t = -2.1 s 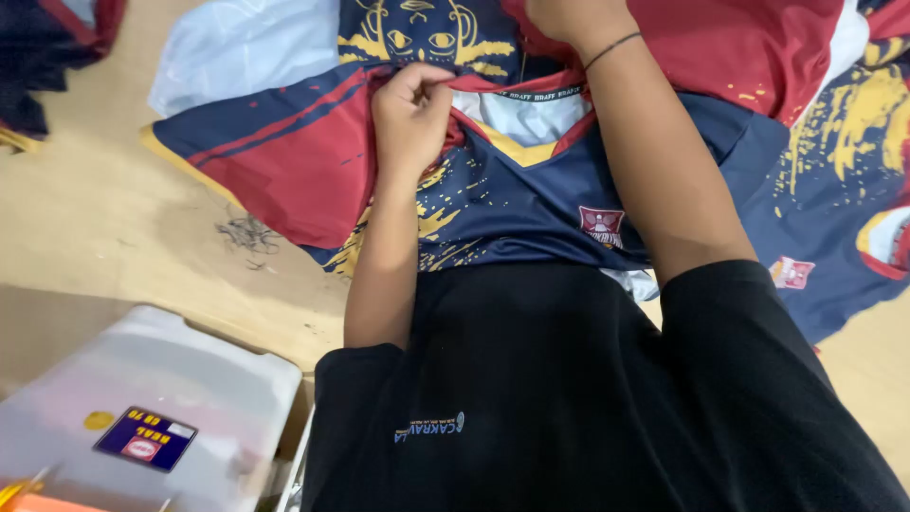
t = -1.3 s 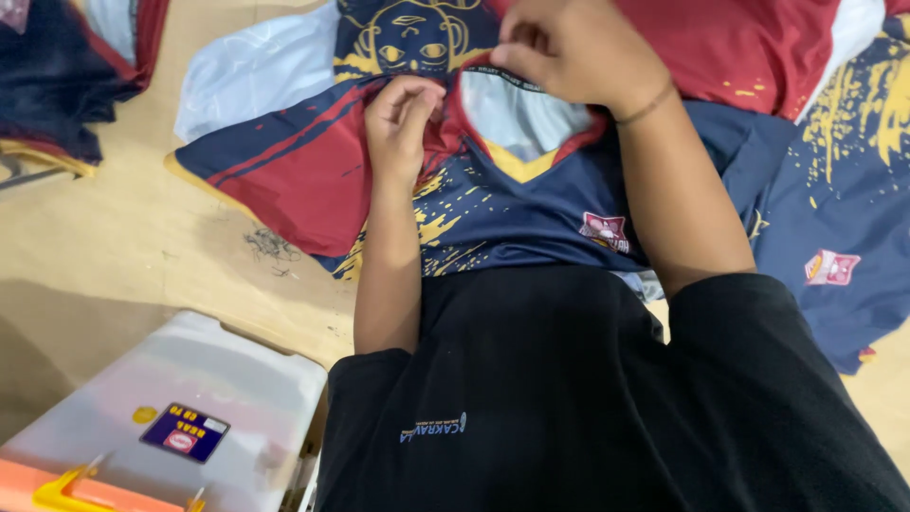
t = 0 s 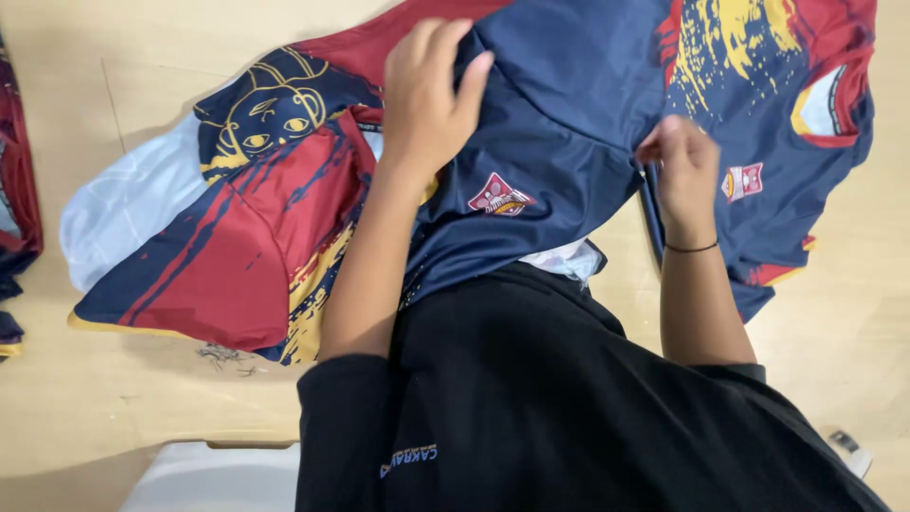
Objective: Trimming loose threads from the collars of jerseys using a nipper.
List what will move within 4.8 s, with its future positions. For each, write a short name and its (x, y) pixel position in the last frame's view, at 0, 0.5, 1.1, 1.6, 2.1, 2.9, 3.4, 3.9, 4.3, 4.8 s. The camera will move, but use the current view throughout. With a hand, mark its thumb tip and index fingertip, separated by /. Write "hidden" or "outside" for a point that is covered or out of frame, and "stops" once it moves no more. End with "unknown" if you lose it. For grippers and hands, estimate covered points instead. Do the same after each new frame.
navy, red and yellow printed jersey: (462, 178) (461, 179) (440, 183) (438, 190) (386, 166) (376, 187) (425, 199) (405, 199) (423, 204) (415, 217)
left hand: (481, 55)/(461, 23) (485, 4)/(476, 15) (432, 4)/(419, 37) (358, 20)/(350, 58) (560, 50)/(532, 20) (475, 7)/(447, 74) (396, 0)/(383, 62) outside/(375, 34) (418, 29)/(400, 74) (416, 184)/(397, 165)
right hand: (676, 114)/(662, 134) (607, 143)/(612, 132) (583, 127)/(597, 145) (572, 134)/(591, 156) (507, 172)/(542, 170) (496, 158)/(523, 160) (503, 165)/(539, 175) (504, 179)/(541, 187) (497, 188)/(526, 176) (503, 191)/(524, 180)

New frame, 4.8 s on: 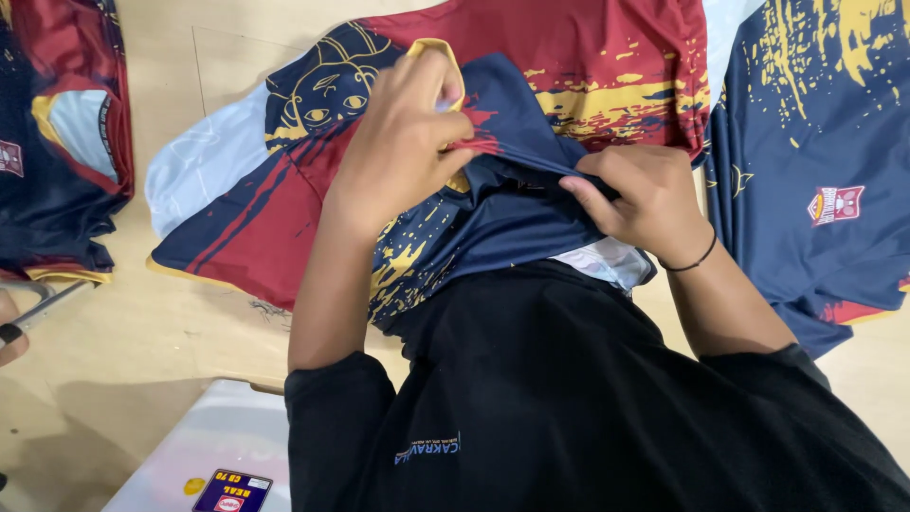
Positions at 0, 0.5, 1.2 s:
navy, red and yellow printed jersey: (469, 199) (495, 193) (467, 166)
left hand: (475, 165)/(459, 145) (475, 153)/(467, 150) (388, 140)/(360, 192)
right hand: (563, 183)/(586, 174) (569, 172)/(582, 169) (524, 204)/(558, 205)

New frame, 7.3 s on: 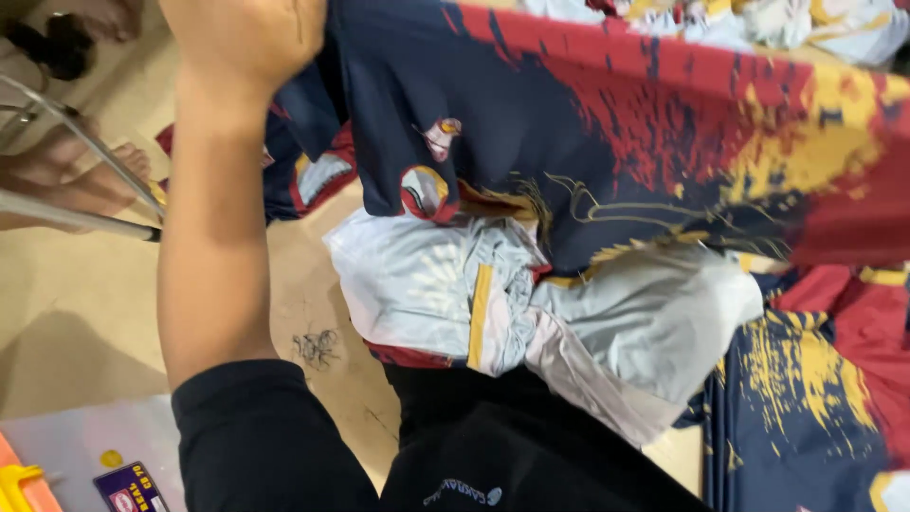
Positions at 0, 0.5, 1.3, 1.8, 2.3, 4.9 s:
navy, red and yellow printed jersey: hidden (586, 373) (556, 420) (542, 422) (571, 416) (521, 172)

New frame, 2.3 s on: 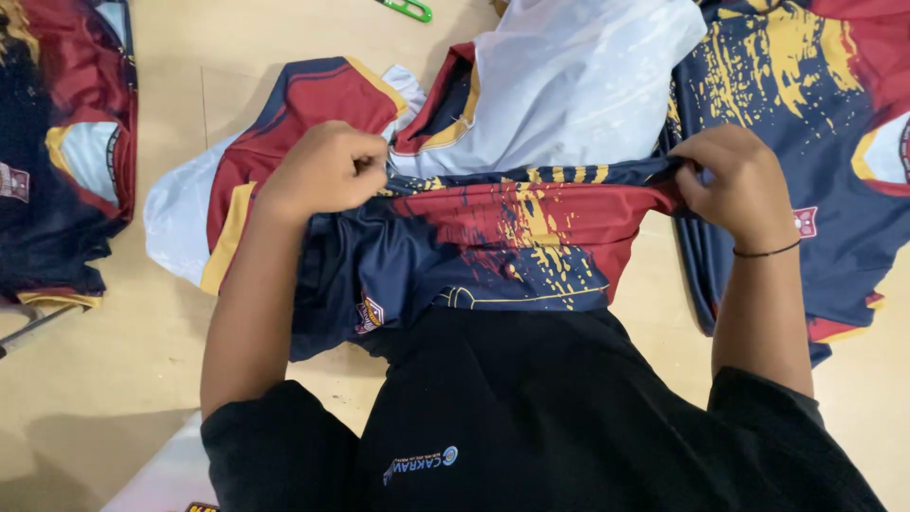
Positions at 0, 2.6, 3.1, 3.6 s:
navy, red and yellow printed jersey: (469, 242) (8, 29) outside (434, 250)
left hand: (377, 173)/(363, 169) outside outside (262, 332)/(251, 358)

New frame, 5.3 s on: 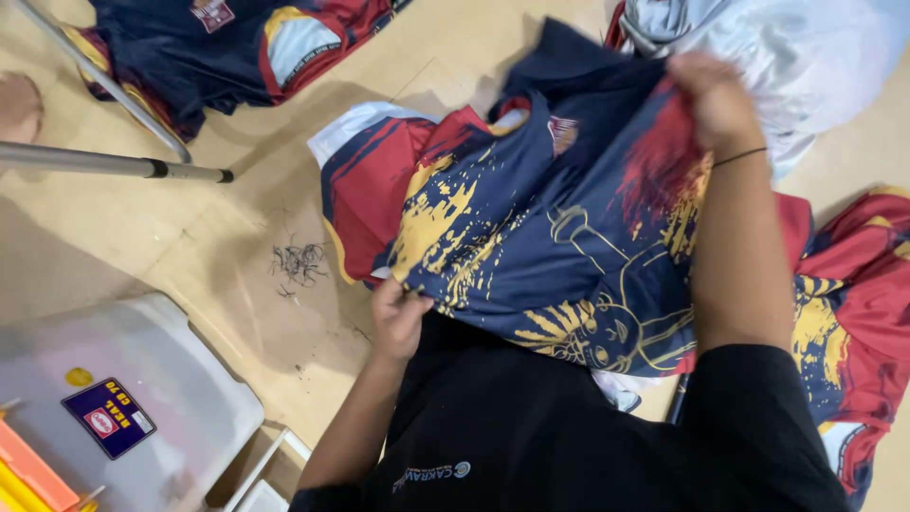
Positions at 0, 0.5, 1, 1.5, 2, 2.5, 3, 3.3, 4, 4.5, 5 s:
navy, red and yellow printed jersey: (547, 228) (812, 27) (750, 90) (702, 191) (604, 298) (578, 295) (581, 293) (578, 294) (584, 288) (590, 293) (571, 299)
left hand: (427, 298)/(425, 260) outside outside (334, 187)/(313, 176) (463, 243)/(451, 226) (610, 201)/(587, 191) (640, 191)/(601, 193) (627, 198)/(611, 198) (635, 165)/(602, 177) (628, 193)/(615, 148) (441, 311)/(423, 298)

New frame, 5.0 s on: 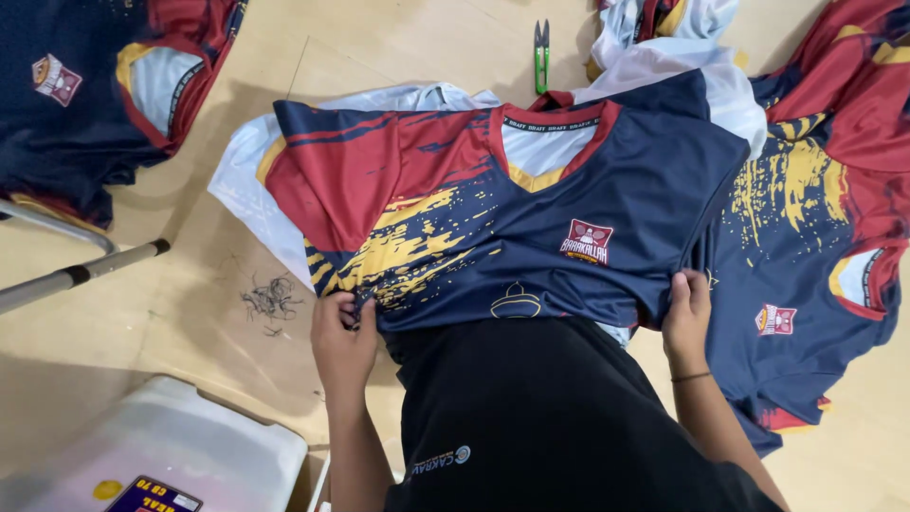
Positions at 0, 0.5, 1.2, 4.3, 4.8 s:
navy, red and yellow printed jersey: (505, 228) (496, 223) (509, 212) (899, 265) (843, 356)
left hand: (371, 302)/(349, 297) (345, 310)/(337, 314) (295, 257)/(295, 255) outside outside
right hand: (681, 275)/(675, 278) (652, 300)/(657, 296) (772, 265)/(778, 276) unknown

